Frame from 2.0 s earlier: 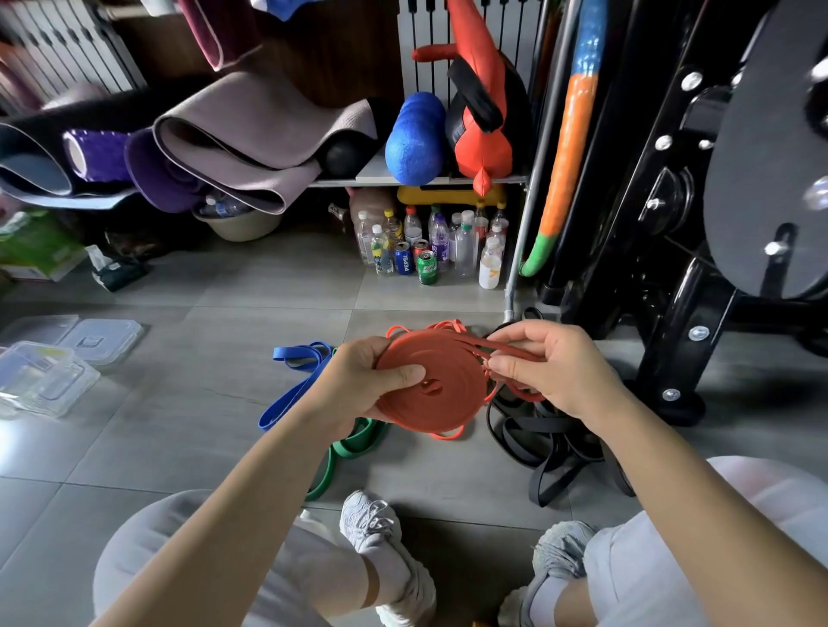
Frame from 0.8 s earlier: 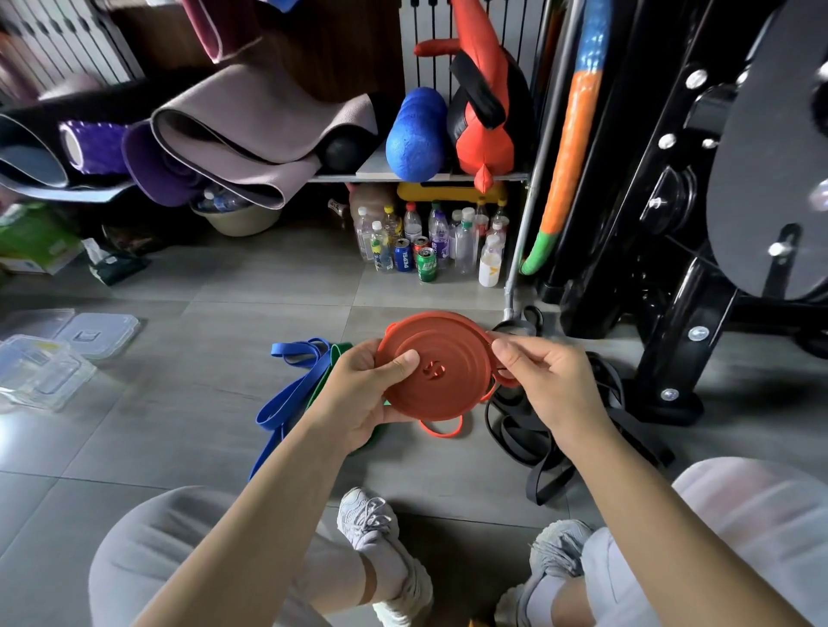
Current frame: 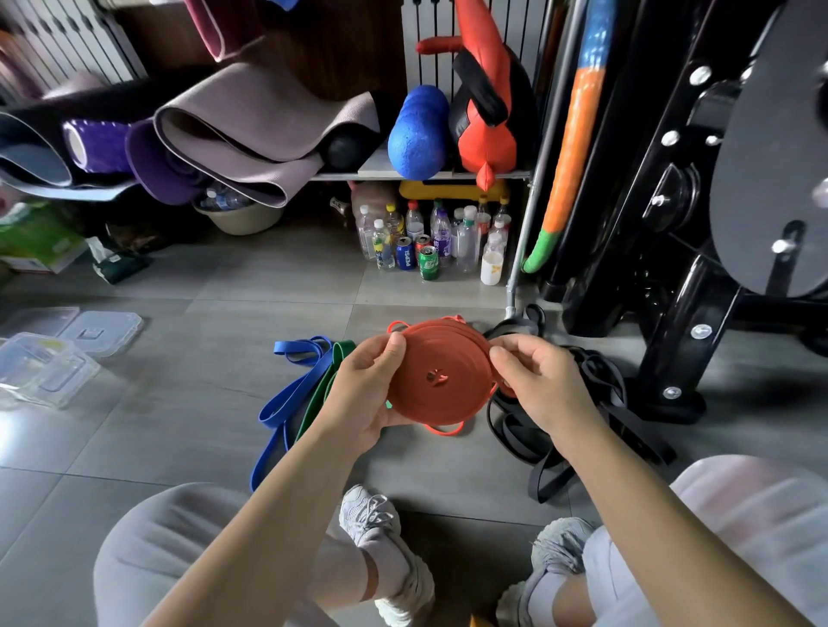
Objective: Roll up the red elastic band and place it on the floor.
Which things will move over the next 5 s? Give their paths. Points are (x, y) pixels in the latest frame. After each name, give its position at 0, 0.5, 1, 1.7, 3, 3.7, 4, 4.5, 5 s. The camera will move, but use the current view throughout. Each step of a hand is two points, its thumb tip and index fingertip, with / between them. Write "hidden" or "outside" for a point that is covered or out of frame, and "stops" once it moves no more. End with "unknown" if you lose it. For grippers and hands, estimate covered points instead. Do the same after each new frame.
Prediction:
dull red elastic band: (440, 375) (442, 376) (437, 388) (428, 454) stops
bright red elastic band: (445, 430) (445, 430) (445, 430) (445, 430) (426, 328) (429, 234) (442, 238) (400, 160) (400, 179)
thin tangled red elastic band: hidden hidden (435, 348) (435, 348) (435, 348) (440, 303) (449, 309) stops
left hand: (405, 334)/(418, 341) (426, 356)/(426, 342) (426, 377)/(425, 373) (402, 452)/(411, 450) (409, 432)/(408, 437) (411, 277)/(394, 267) (447, 248)/(445, 247) (359, 175)/(364, 180) (359, 173)/(364, 178)
right hand: (490, 349)/(481, 347) (485, 355)/(489, 354) (449, 394)/(459, 386) (447, 453)/(458, 455) (461, 415)/(457, 413) (439, 165)/(448, 159) (425, 217)/(429, 208) (463, 320)/(464, 306) (436, 305)/(440, 300)

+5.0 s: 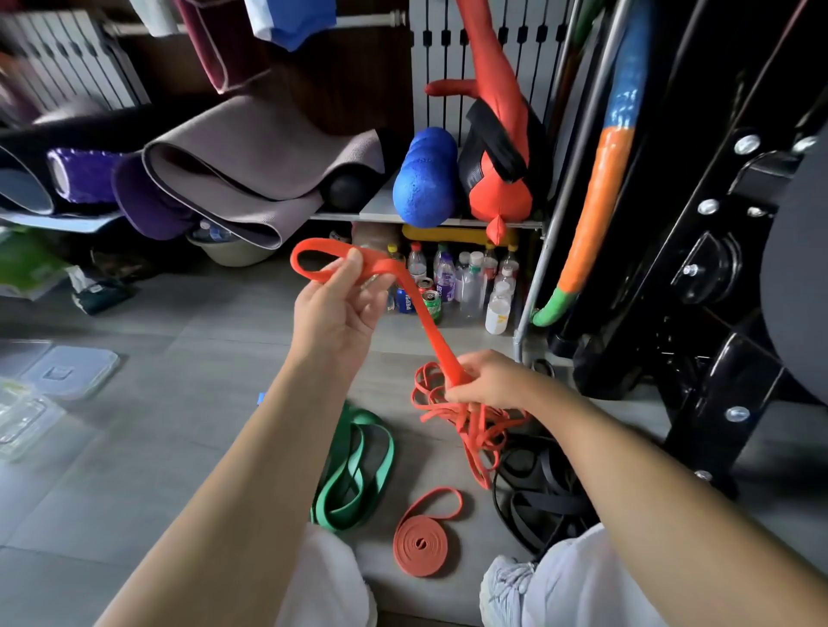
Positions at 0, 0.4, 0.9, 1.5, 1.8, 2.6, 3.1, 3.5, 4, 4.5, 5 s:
bright red elastic band: (414, 297) (467, 279) (474, 300) (467, 410) (456, 386) (451, 396) (438, 377) (416, 339) (418, 364) (421, 342) (416, 346)
left hand: (359, 251)/(365, 257) (385, 295)/(387, 299) (367, 298)/(365, 296) (476, 387)/(468, 389) (447, 362)/(459, 353) (445, 396)/(447, 347) (418, 386)/(421, 372) (403, 347)/(414, 334) (405, 371)/(413, 361) (419, 359)/(418, 332) (395, 346)/(404, 331)
right hand: (444, 394)/(449, 391) (532, 236)/(526, 232) (535, 290)/(537, 284) (451, 413)/(444, 340) (436, 388)/(430, 372) (445, 397)/(449, 387) (422, 387)/(424, 368) (407, 356)/(407, 337) (415, 375)/(404, 370) (416, 356)/(406, 349) (406, 369)/(407, 353)

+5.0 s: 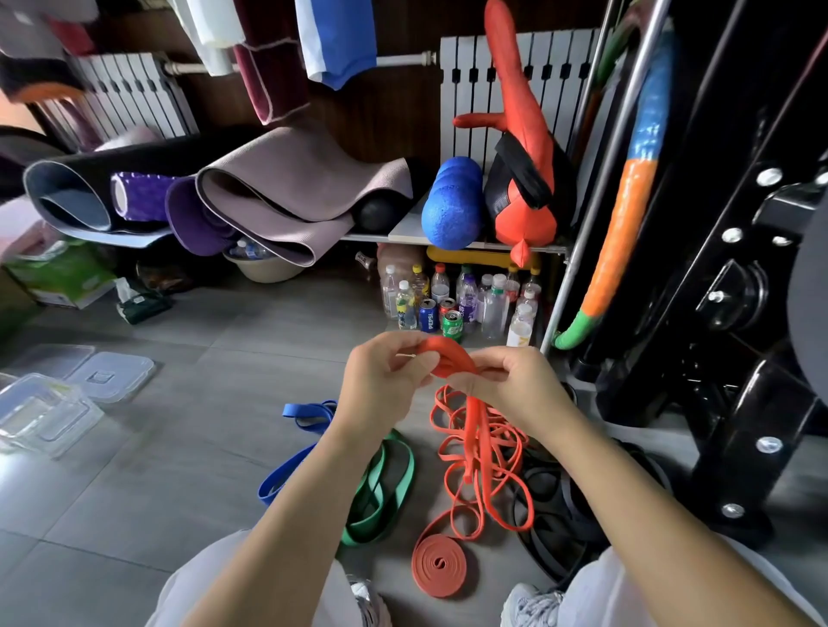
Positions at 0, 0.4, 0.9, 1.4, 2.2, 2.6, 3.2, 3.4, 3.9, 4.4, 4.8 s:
bright red elastic band: (448, 358) (460, 374) (455, 374) (454, 356) (459, 359) (455, 376) (451, 376) (452, 375) (455, 351) (457, 379) (443, 345)
left hand: (431, 356)/(441, 342) (442, 378)/(444, 349) (442, 373)/(448, 358) (448, 368)/(450, 349) (448, 370)/(446, 360) (445, 370)/(450, 359) (451, 382)/(446, 340) (438, 372)/(445, 356) (446, 356)/(442, 342) (440, 370)/(450, 351) (420, 344)/(420, 326)
right hand: (442, 377)/(443, 362) (460, 376)/(460, 380) (450, 387)/(450, 376) (461, 375)/(455, 363) (463, 370)/(459, 357) (454, 387)/(451, 375) (456, 387)/(450, 375) (457, 380)/(454, 368) (463, 360)/(465, 347) (455, 381)/(452, 363) (456, 364)/(461, 353)

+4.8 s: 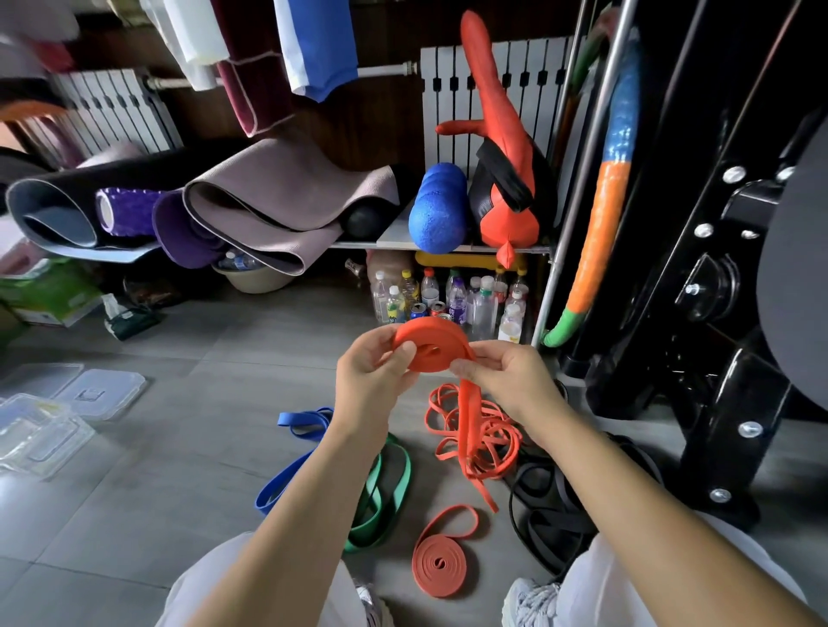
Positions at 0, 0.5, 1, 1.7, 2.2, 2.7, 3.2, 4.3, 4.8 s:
bright red elastic band: (432, 345) (446, 391) (445, 389) (433, 345) (435, 347) (439, 348) (451, 374) (450, 353) (459, 386)
left hand: (410, 344)/(410, 328) (436, 372)/(443, 362) (442, 380)/(444, 358) (413, 340)/(418, 328) (415, 342)/(419, 327) (418, 344)/(425, 332) (434, 361)/(442, 351) (426, 347)/(433, 333) (453, 379)/(460, 347)
right hand: (446, 362)/(450, 351) (449, 397)/(442, 385) (443, 394)/(442, 379) (456, 355)/(460, 340) (461, 351)/(461, 337) (455, 359)/(458, 346) (459, 377)/(459, 356) (468, 360)/(471, 338) (461, 383)/(456, 367)

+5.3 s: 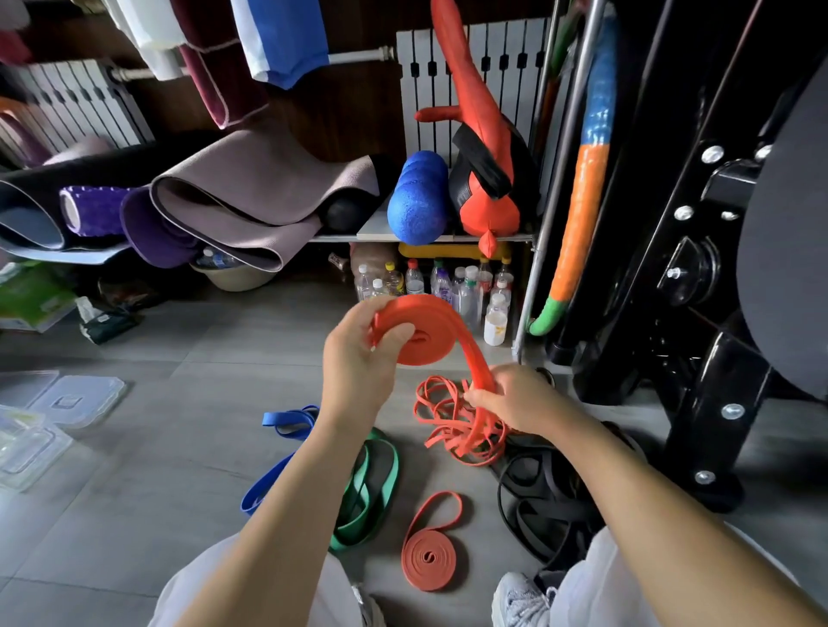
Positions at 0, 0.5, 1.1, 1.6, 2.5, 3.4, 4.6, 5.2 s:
bright red elastic band: (420, 330) (434, 348) (421, 342) (434, 397) (424, 380) (441, 403) (442, 392) (420, 353)
left hand: (406, 324)/(403, 298) (426, 342)/(431, 316) (407, 337)/(404, 312) (424, 382)/(427, 365) (413, 378)/(413, 367) (430, 390)/(445, 357) (428, 381)/(439, 336) (407, 348)/(396, 308)
right hand: (463, 390)/(476, 405) (450, 372)/(457, 343) (445, 359)/(445, 336) (447, 399)/(441, 381) (447, 390)/(444, 371) (439, 397)/(435, 383) (442, 379)/(442, 361) (444, 360)/(447, 339)

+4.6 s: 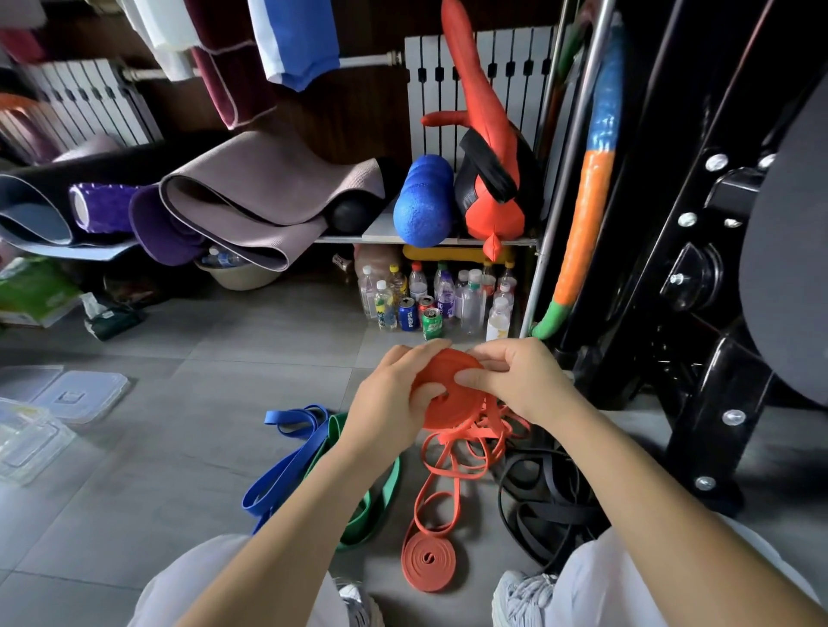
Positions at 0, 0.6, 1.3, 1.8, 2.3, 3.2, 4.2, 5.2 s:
bright red elastic band: (449, 389) (428, 350) (430, 369) (421, 393) (339, 374) (416, 407) (409, 382) (421, 394)
left hand: (435, 378)/(446, 334) (415, 346)/(406, 306) (426, 371)/(397, 327) (418, 385)/(410, 354) (339, 368)/(326, 344) (418, 400)/(410, 366) (401, 365)/(403, 348) (412, 375)/(421, 347)
right hand: (448, 377)/(450, 359) (451, 357)/(455, 336) (451, 372)/(448, 354) (451, 420)/(451, 410) (459, 412)/(458, 408) (430, 406)/(426, 388) (435, 383)/(436, 361) (443, 395)/(438, 373)

